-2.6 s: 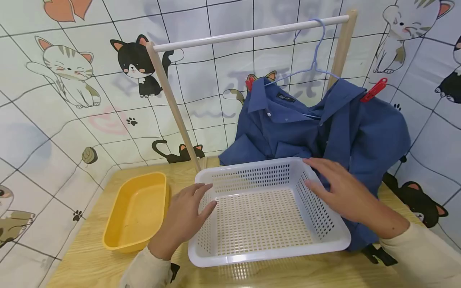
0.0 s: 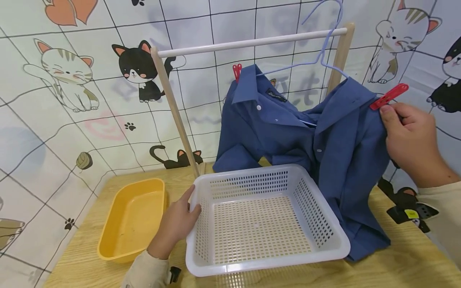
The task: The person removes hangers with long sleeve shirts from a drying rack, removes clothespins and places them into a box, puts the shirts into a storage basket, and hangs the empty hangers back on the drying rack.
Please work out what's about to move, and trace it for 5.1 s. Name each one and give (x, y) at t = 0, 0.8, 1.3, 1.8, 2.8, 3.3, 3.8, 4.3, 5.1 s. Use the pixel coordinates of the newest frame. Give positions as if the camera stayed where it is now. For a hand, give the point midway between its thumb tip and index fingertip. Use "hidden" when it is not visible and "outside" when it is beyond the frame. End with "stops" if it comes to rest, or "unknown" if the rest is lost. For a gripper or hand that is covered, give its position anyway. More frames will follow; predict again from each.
blue long sleeve shirt: (313, 142) (302, 172) (283, 210) (283, 206) (278, 207) stops
light blue wire hanger: (319, 62) (281, 125) (272, 156) (265, 152) (255, 172) (253, 176) stops
red clothespin: (237, 73) (200, 161) (164, 241) (188, 195) (200, 198) (199, 200) (197, 200) (199, 206) (199, 207)
red clothespin: (389, 96) (352, 137) (345, 153) (327, 159) (304, 173) (299, 179) stops
left hand: (199, 194) (200, 194) (192, 201) unknown
right hand: (383, 110) (354, 151) (350, 172) (331, 173) (306, 185) (301, 195) stops

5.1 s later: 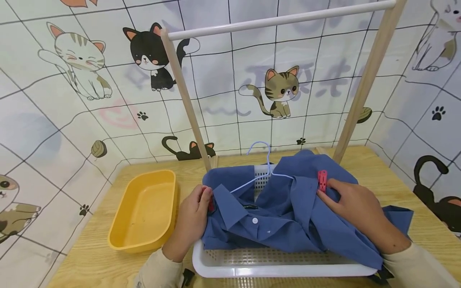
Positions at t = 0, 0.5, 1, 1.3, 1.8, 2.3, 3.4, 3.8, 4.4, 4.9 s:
red clothespin: (210, 202) (209, 202) (210, 202) (209, 202) (209, 201) (207, 200) (206, 198) (205, 197) (204, 196) (202, 193)
left hand: (215, 192) (213, 191) (213, 191) (212, 191) (211, 190) (210, 190) (207, 189) stops

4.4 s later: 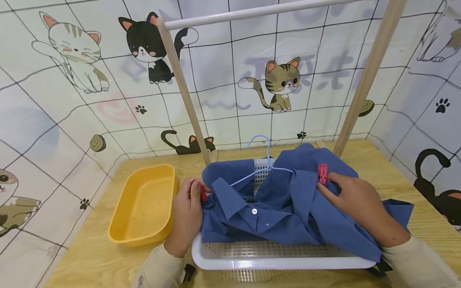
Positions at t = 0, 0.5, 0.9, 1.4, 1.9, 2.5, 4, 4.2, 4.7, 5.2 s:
red clothespin: (203, 191) (202, 188) (198, 186) (180, 179) (160, 178) (155, 202) (160, 217) stops
left hand: (206, 184) (205, 183) (205, 181) (180, 171) (170, 174) (163, 204) (163, 207) (164, 194) (199, 171) (248, 158)

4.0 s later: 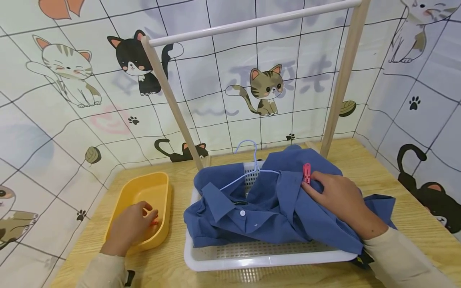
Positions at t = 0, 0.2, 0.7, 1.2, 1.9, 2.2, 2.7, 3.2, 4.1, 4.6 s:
light blue wire hanger: (256, 170) (257, 170) (257, 170) (257, 170) (248, 151) (253, 161) (252, 169) stops
left hand: (157, 213) (157, 200) (188, 176) (233, 161) (291, 163) (305, 166) (308, 167) (308, 168) stops

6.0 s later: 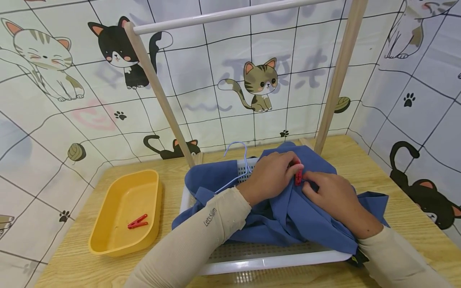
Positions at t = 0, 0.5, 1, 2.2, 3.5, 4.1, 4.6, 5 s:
red clothespin: (298, 174) (298, 174) (299, 174) (300, 173) (182, 172) (129, 204) (136, 218) (137, 216)
left hand: (304, 168) (305, 167) (306, 168) (305, 166) (189, 168) (139, 208) (143, 220) (147, 217)

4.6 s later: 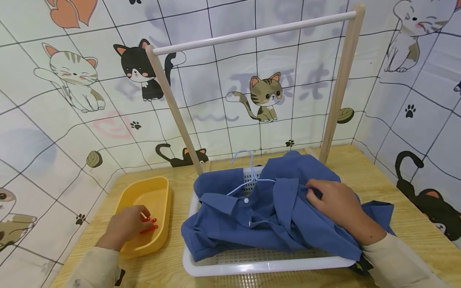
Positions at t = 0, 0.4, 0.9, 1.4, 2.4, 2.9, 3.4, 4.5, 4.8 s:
light blue wire hanger: (254, 179) (254, 179) (254, 179) (254, 179) (253, 175) (259, 172) (263, 168) (267, 166) (268, 165)
left hand: (154, 222) (157, 220) (180, 193) (217, 195) (218, 199) (206, 198) (204, 199) (201, 196) (202, 192)
right hand: (310, 191) (310, 191) (311, 190) (310, 191) (310, 192) (321, 185) (328, 181) stops

